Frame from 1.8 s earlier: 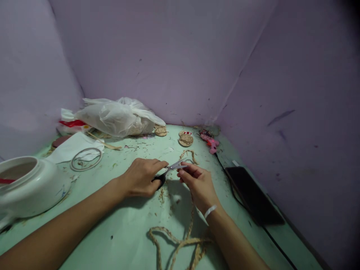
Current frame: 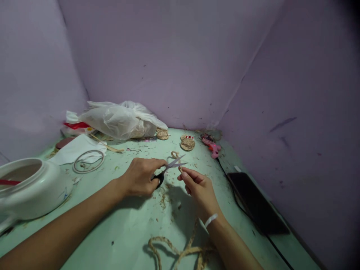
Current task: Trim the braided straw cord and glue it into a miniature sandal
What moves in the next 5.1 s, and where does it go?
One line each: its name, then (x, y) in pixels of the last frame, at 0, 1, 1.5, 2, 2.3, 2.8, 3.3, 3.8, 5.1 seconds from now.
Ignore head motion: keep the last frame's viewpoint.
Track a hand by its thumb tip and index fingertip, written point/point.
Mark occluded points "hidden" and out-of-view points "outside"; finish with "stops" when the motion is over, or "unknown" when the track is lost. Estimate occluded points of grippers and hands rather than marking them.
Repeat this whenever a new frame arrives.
black-handled scissors: (166, 168) (166, 173) (160, 156) (165, 164) (169, 172) (169, 173) (168, 174) (167, 169) (158, 152)
braided straw cord: (196, 224) (197, 225) (193, 221) (193, 221) (193, 221) (193, 221) (193, 221) (192, 223) (177, 215)
left hand: (155, 177)/(167, 166) (153, 180)/(169, 170) (159, 168)/(164, 158) (159, 175)/(168, 165) (159, 182)/(172, 165) (159, 183)/(172, 166) (157, 182)/(171, 176) (159, 178)/(170, 173) (161, 162)/(162, 152)
right hand: (181, 172)/(178, 169) (179, 177)/(177, 177) (180, 176)/(180, 173) (181, 174)/(178, 169) (180, 173)/(179, 173) (179, 175)/(178, 171) (179, 175)/(176, 173) (179, 175)/(177, 169) (168, 188)/(164, 185)

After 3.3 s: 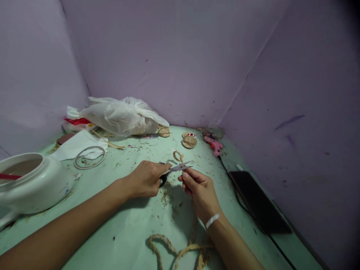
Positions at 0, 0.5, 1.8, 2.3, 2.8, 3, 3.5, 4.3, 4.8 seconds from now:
black-handled scissors: (170, 171) (169, 166) (160, 148) (152, 139) (150, 141) (154, 144) (158, 149) (169, 168) (168, 168)
braided straw cord: (195, 219) (194, 221) (179, 212) (171, 214) (167, 213) (170, 215) (178, 202) (182, 193) (182, 192)
left hand: (158, 179)/(172, 173) (160, 175)/(172, 170) (163, 159)/(164, 149) (153, 151)/(155, 137) (152, 152)/(153, 140) (156, 155)/(157, 142) (163, 161)/(162, 151) (156, 175)/(169, 165) (156, 174)/(169, 166)
right hand: (181, 172)/(178, 171) (181, 172)/(179, 167) (170, 185)/(166, 182) (163, 200)/(164, 189) (161, 204)/(166, 195) (160, 201)/(160, 187) (175, 175)/(175, 174) (188, 170)/(190, 166) (188, 170)/(190, 166)

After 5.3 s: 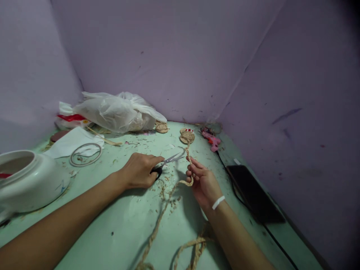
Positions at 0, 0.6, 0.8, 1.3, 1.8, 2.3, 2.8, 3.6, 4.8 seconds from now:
black-handled scissors: (164, 163) (165, 163) (165, 162) (164, 161) (163, 161) (148, 147) (149, 145) (167, 164) (162, 151)
braided straw cord: (181, 182) (177, 189) (177, 190) (177, 189) (177, 189) (173, 202) (171, 211) (192, 207) (183, 225)
left hand: (153, 171)/(164, 162) (155, 170)/(166, 159) (154, 170)/(167, 160) (151, 169)/(166, 161) (148, 169)/(164, 167) (157, 148)/(154, 144) (160, 151)/(155, 142) (157, 173)/(168, 161) (168, 161)/(163, 150)
right hand: (188, 166)/(189, 157) (182, 168)/(183, 158) (182, 167)/(182, 157) (182, 168)/(182, 158) (182, 168)/(181, 158) (170, 178)/(167, 168) (165, 180)/(162, 175) (180, 165)/(179, 164) (164, 182)/(167, 182)

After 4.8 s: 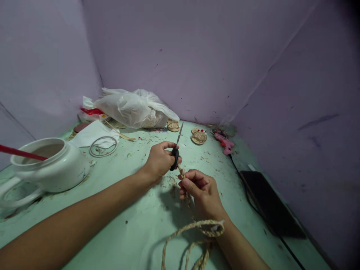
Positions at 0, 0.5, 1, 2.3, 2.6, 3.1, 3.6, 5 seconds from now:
black-handled scissors: (177, 149) (176, 154) (181, 163) (181, 165) (180, 164) (180, 162) (180, 164) (182, 168)
braided straw cord: (197, 224) (206, 206) (209, 206) (204, 207) (203, 209) (213, 204) (210, 199) (207, 205)
left hand: (183, 159)/(178, 148) (172, 161)/(177, 153) (169, 171)/(182, 160) (169, 173)/(182, 162) (168, 171)/(181, 159) (169, 170)/(181, 158) (169, 172)/(180, 160) (170, 177)/(184, 165)
right hand: (180, 179)/(181, 180) (194, 165)/(194, 163) (192, 166)/(193, 165) (198, 165)/(196, 163) (197, 165)/(194, 163) (195, 167)/(193, 164) (201, 162)/(200, 161) (192, 172)/(191, 168)

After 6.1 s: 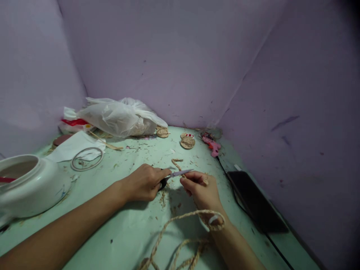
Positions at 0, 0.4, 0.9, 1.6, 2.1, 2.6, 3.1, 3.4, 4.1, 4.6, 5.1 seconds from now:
black-handled scissors: (169, 175) (161, 157) (169, 167) (169, 171) (167, 175) (161, 165) (154, 156) (155, 157) (162, 159) (170, 171) (170, 173)
braided straw cord: (196, 212) (195, 210) (194, 209) (196, 208) (197, 208) (195, 207) (181, 221) (175, 230) (186, 218) (185, 220) (185, 222)
left hand: (158, 184)/(173, 177) (159, 167)/(165, 158) (160, 177)/(172, 160) (153, 183)/(171, 166) (151, 184)/(171, 175) unknown
right hand: (179, 178)/(181, 179) (180, 173)/(181, 173) (181, 171)/(180, 170) (181, 176)/(177, 171) (181, 180)/(176, 176) (183, 175)/(180, 173) (168, 186)/(169, 182) (163, 188)/(163, 186) (183, 170)/(183, 168) (181, 173)/(183, 173) (178, 175)/(180, 175)

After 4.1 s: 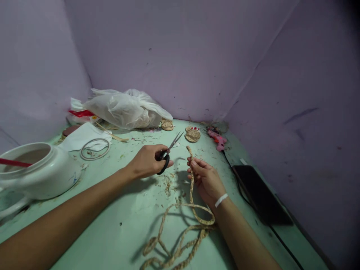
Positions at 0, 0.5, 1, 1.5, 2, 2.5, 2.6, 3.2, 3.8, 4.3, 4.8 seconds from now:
black-handled scissors: (168, 151) (175, 163) (175, 164) (174, 165) (166, 147) (171, 155) (173, 156) (177, 158) (174, 163) (173, 166) hidden
braided straw cord: (192, 206) (191, 208) (191, 210) (191, 212) (190, 213) (178, 214) (177, 213) (184, 215) (201, 219) stops
left hand: (171, 162)/(170, 157) (165, 173)/(176, 160) (166, 175)/(176, 164) (161, 173)/(170, 173) (170, 158)/(170, 149) (179, 166)/(175, 154) (181, 170)/(177, 156) (177, 171)/(180, 160) (163, 172)/(175, 157) (160, 174)/(175, 160) unknown
right hand: (189, 161)/(189, 159) (187, 164)/(189, 164) (184, 166)/(185, 166) (184, 166)/(187, 167) (182, 168)/(185, 165) (172, 176)/(174, 173) (178, 170)/(176, 166) (184, 166)/(186, 161) (186, 170)/(183, 162) (185, 173)/(181, 166) (187, 171)/(184, 168)

